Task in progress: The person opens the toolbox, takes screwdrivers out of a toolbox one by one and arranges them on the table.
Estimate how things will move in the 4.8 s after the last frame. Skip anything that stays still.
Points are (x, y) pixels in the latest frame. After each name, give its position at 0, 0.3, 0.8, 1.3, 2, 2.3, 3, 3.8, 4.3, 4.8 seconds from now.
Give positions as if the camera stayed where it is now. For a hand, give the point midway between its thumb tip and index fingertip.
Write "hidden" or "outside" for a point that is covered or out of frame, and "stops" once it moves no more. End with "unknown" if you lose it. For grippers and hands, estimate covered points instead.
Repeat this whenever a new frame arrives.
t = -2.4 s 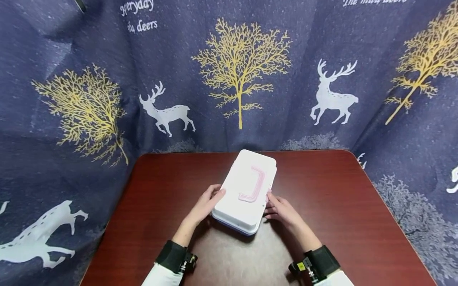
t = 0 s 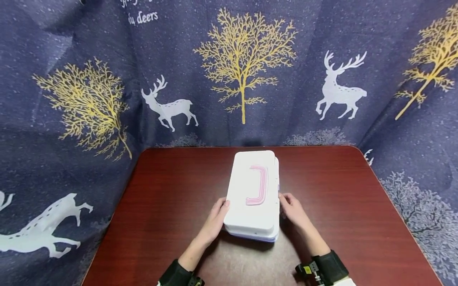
white and blue toolbox with pink handle: (252, 195) (252, 195) (256, 197) (257, 197) (256, 198) (253, 196) (247, 193) (233, 192) (231, 193) (234, 197)
left hand: (229, 201) (226, 202) (231, 201) (250, 203) (256, 204) (248, 197) (214, 187) (193, 193) (183, 190) (185, 201)

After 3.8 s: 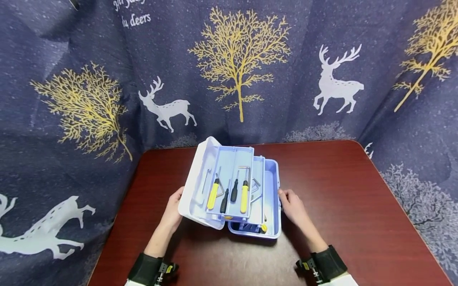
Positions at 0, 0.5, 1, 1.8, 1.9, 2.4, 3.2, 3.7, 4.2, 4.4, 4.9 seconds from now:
yellow-handled screwdriver: (214, 191) (214, 191) (214, 191) (214, 191) (214, 191) (214, 191) (214, 191) (185, 208) (190, 209) (191, 209) (197, 208)
left hand: (193, 192) (183, 190) (185, 200) (192, 209) (192, 210) (185, 202) stops
right hand: (281, 194) (281, 194) (283, 193) (285, 191) (285, 191) (287, 188) (192, 201) (190, 205) (192, 212) (192, 215) (193, 206)

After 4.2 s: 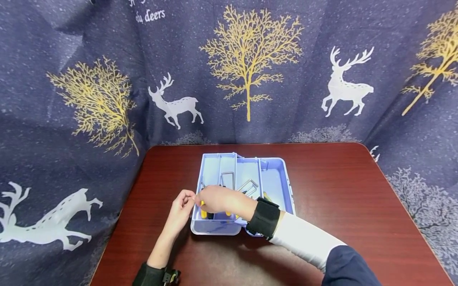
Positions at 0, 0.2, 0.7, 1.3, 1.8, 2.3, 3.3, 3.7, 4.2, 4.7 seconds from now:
yellow-handled screwdriver: (203, 206) (203, 206) (208, 205) (242, 187) (299, 182) (311, 195) stops
right hand: (199, 209) (199, 212) (201, 203) (242, 189) (302, 184) (314, 199) (319, 200) (319, 191) (258, 175) (204, 198)

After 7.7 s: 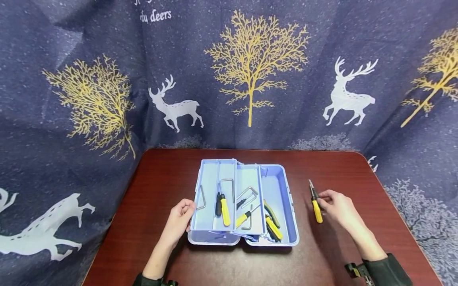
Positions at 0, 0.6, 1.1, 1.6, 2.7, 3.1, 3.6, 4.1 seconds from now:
black-handled screwdriver: (316, 194) (320, 203) (320, 206) (320, 207) (322, 211) stops
right hand: (318, 200) (324, 209) (324, 212) (324, 210) (308, 194) (270, 190) (225, 203) (222, 210)

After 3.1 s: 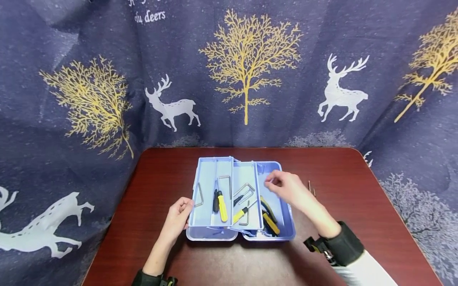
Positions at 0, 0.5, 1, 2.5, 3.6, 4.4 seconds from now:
yellow-handled screwdriver: (221, 203) (221, 203) (223, 206) (245, 196) (323, 192) (318, 201)
right hand: (266, 185) (221, 199) (219, 207) (241, 193) (325, 190) (321, 199)

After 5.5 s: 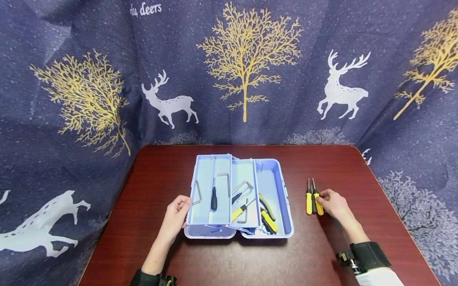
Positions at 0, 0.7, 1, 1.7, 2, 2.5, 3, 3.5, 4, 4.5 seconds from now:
black-handled screwdriver: (214, 197) (214, 197) (214, 197) (214, 197) (215, 201) (218, 199) (221, 198) (230, 194) (269, 194) (315, 194)
right hand: (321, 198) (303, 179) (272, 174) (216, 197) (213, 204) (213, 206) (213, 206) (230, 201) (269, 194) (317, 201)

